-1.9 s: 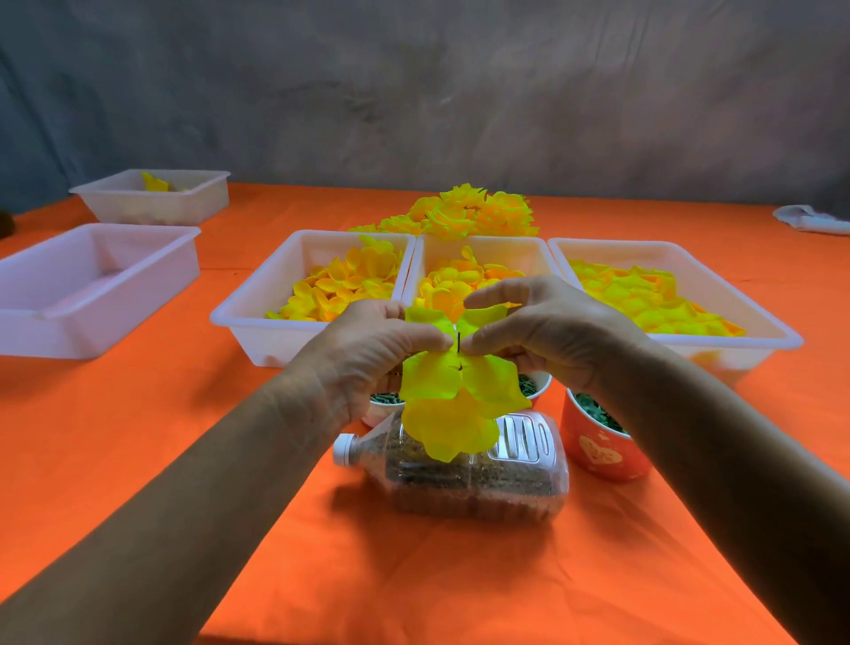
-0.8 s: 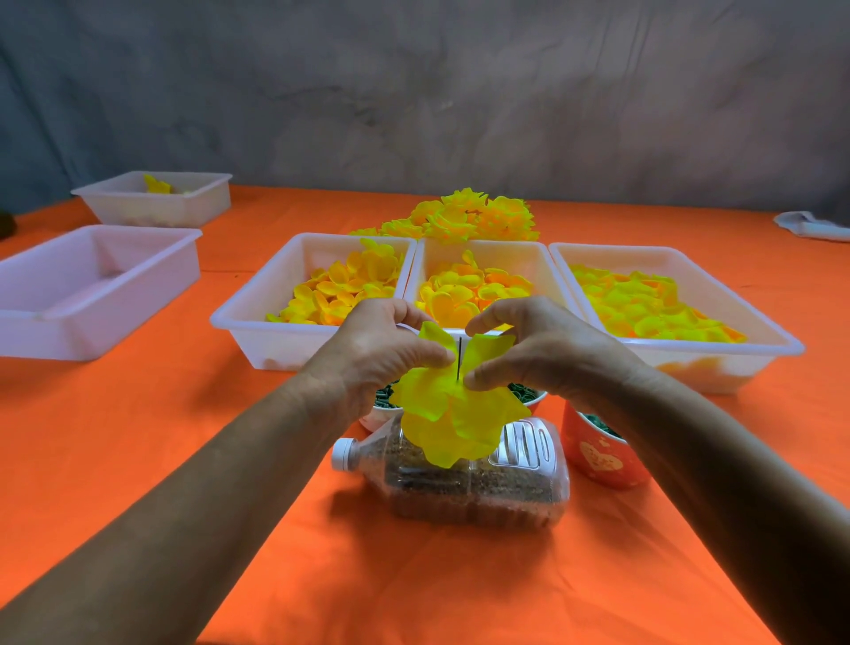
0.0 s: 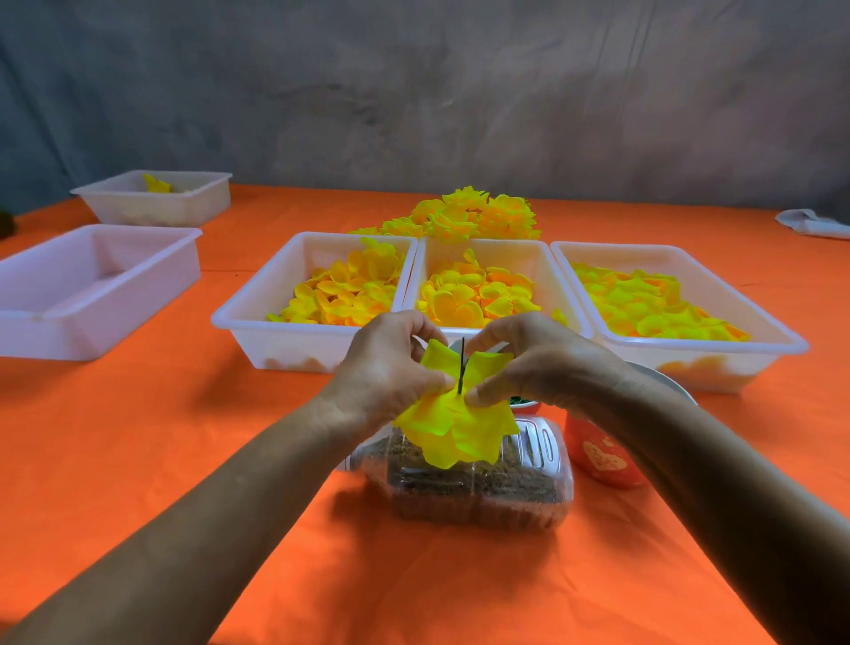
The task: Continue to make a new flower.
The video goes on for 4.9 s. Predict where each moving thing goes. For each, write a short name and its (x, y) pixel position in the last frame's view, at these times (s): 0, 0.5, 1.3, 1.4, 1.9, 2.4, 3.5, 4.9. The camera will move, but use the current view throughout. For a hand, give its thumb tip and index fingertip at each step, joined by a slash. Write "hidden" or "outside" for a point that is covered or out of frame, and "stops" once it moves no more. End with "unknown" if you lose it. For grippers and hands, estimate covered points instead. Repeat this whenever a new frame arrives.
yellow-green four-lobed fabric petal: (460, 396) (459, 396) (470, 406) (469, 407) (478, 408) stops
left hand: (450, 381)/(452, 347) (449, 387)/(441, 360) (468, 400)/(468, 391) (465, 401)/(465, 392) (472, 405)/(456, 402) stops
right hand: (458, 402)/(456, 354) (474, 394)/(467, 363) (483, 389)/(483, 371) (490, 392)/(489, 378) (601, 329)/(601, 315) (634, 327)/(622, 299) (624, 322)/(602, 323) (612, 252)/(616, 242)

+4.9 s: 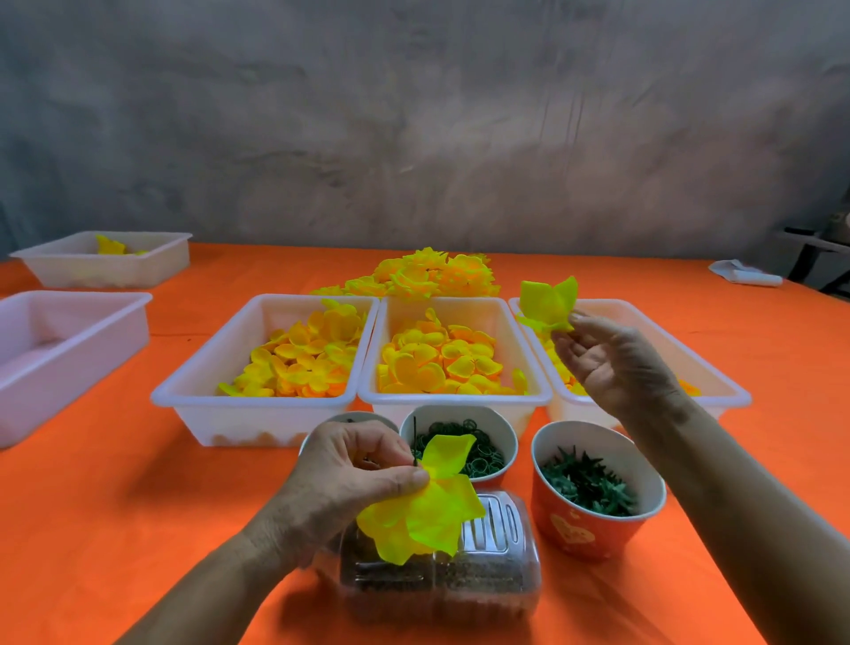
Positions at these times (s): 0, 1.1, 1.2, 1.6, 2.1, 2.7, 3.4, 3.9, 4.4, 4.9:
yellow-green four-lobed fabric petal: (433, 491) (431, 495) (432, 495) (431, 490) (423, 500) (425, 497) (419, 513) (418, 515) (422, 499) (426, 498)
yellow-green four-lobed fabric petal: (549, 307) (455, 388) (454, 389) (462, 351) (414, 416) (405, 416) (395, 444) (386, 441) (401, 434) (410, 407)
left hand: (431, 485)/(408, 482) (425, 482)/(412, 480) (416, 479)/(412, 475) (415, 479)/(414, 474) (421, 468)/(412, 470) (422, 464)/(411, 465) (409, 474)/(397, 478) (412, 473)/(407, 476) (420, 470)/(413, 466) (420, 467)/(410, 472)
right hand: (561, 317)/(564, 307) (462, 400)/(454, 369) (460, 400)/(456, 369) (463, 351)/(466, 338) (424, 421)/(419, 404) (414, 428)/(409, 412) (421, 425)/(410, 425) (412, 439)/(406, 430) (430, 421)/(410, 414) (419, 427)/(412, 398)

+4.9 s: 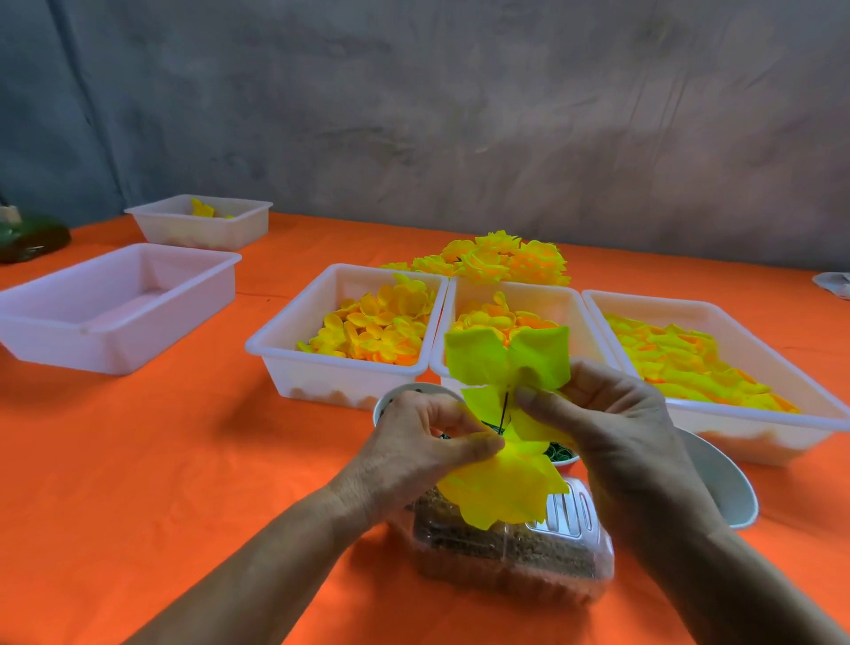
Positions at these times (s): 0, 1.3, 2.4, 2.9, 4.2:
yellow-green four-lobed fabric petal: (507, 469) (494, 481) hidden hidden hidden
yellow-green four-lobed fabric petal: (509, 378) (477, 419) (497, 439) (497, 440) (493, 446)
left hand: (502, 440)/(491, 443) (456, 427)/(476, 405) (481, 396)/(469, 409) (487, 417)/(474, 411) (492, 433)/(477, 427)
right hand: (519, 398)/(509, 370) (515, 398)/(496, 399) (514, 425)/(527, 378) (505, 425)/(506, 405) (504, 442)/(498, 434)

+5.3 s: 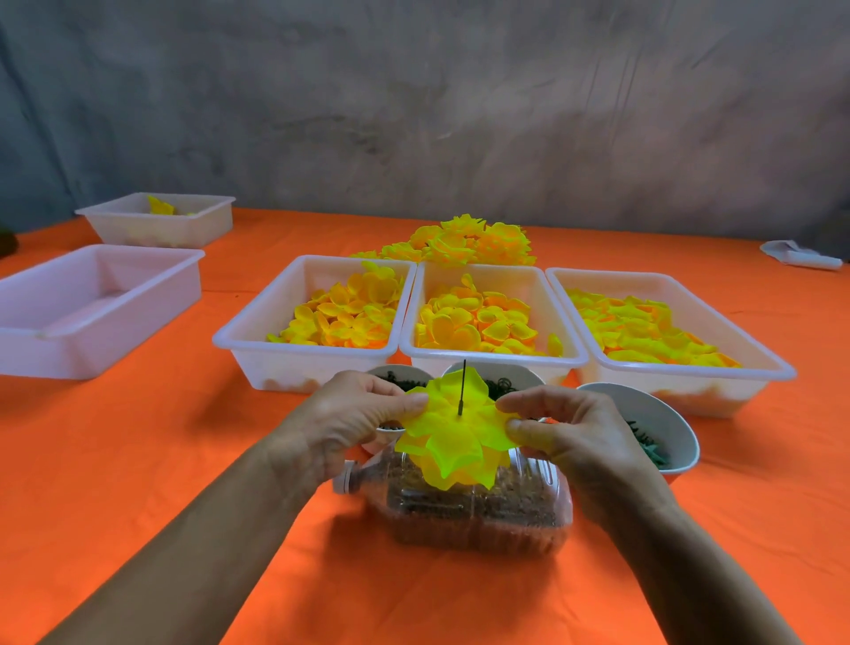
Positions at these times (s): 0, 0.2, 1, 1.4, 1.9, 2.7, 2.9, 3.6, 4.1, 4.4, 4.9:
green star-shaped plastic calyx: hidden hidden hidden hidden hidden hidden hidden hidden hidden (619, 406) (610, 363)
left hand: (437, 403)/(418, 413) (442, 391)/(437, 369) (461, 415)/(455, 415) (461, 417)/(463, 412) (471, 417)/(462, 413) (470, 414)/(459, 412) (471, 416)/(458, 414) (471, 415)/(462, 407) (481, 416)/(459, 413) (482, 419)/(460, 413) (466, 421)/(467, 414)
right hand: (499, 430)/(494, 407) (495, 399)/(490, 378) (447, 421)/(451, 413) (588, 402)/(578, 386) (587, 443)/(576, 451) (597, 448)/(596, 449) (602, 446)/(600, 449) (603, 439)/(614, 440) (611, 431)/(616, 436) (622, 419)/(631, 420) (626, 380)/(612, 349)

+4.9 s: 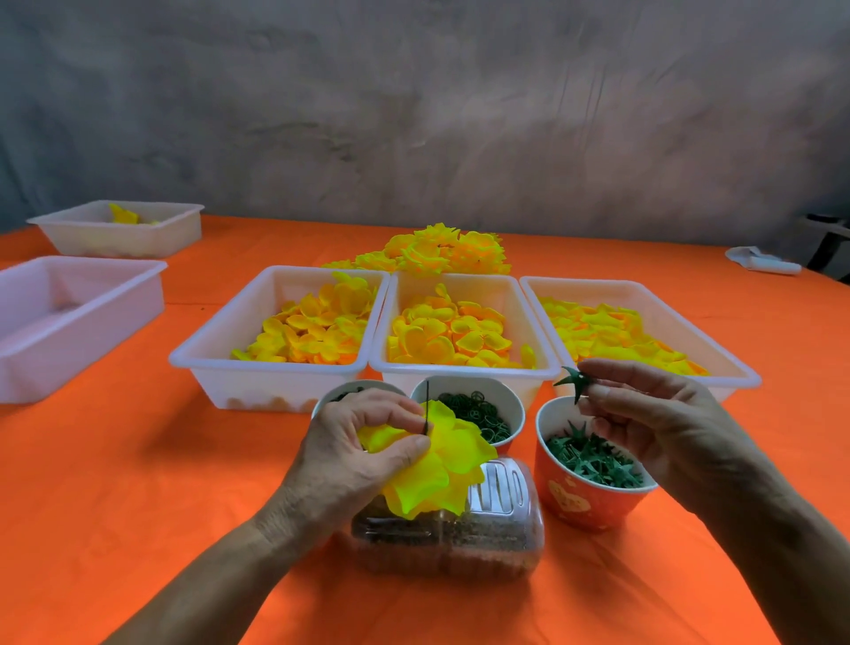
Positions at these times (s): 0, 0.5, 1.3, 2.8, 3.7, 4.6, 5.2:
green star-shaped plastic calyx: (575, 380) (466, 361) (423, 373) (425, 390) stops
left hand: (432, 443)/(432, 437) (400, 344)/(412, 364) (424, 360)/(415, 375) (420, 385)/(416, 385) (424, 383)/(418, 392) (422, 387)/(421, 404) (424, 376)/(417, 394)
right hand: (591, 397)/(577, 366) (488, 390)/(470, 351) (422, 381)/(414, 356) (431, 391)/(419, 372) (439, 395)/(424, 375) (429, 389)/(415, 379) (427, 396)/(415, 378)

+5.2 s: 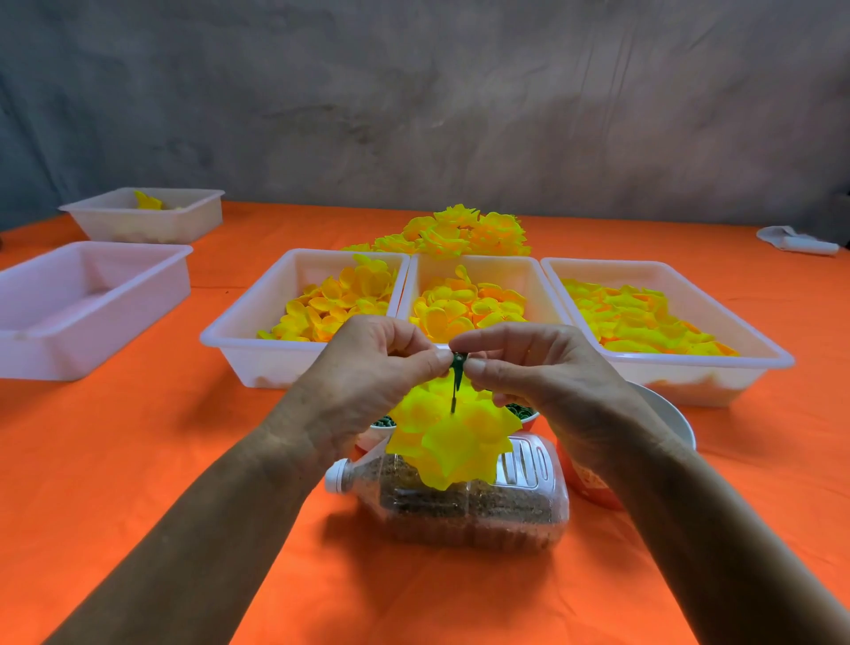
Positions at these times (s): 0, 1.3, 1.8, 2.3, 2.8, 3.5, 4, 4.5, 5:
green star-shaped plastic calyx: (458, 364) (461, 366) (461, 364) (459, 365) (456, 380) (452, 406) (452, 411) stops
right hand: (457, 369)/(445, 351) (456, 357)/(445, 354) (455, 353)/(445, 348) (454, 355)/(443, 346) (453, 372)/(439, 359) (446, 402)/(447, 397) (435, 405)/(441, 398) (444, 413)/(442, 400) (439, 419)/(446, 416)

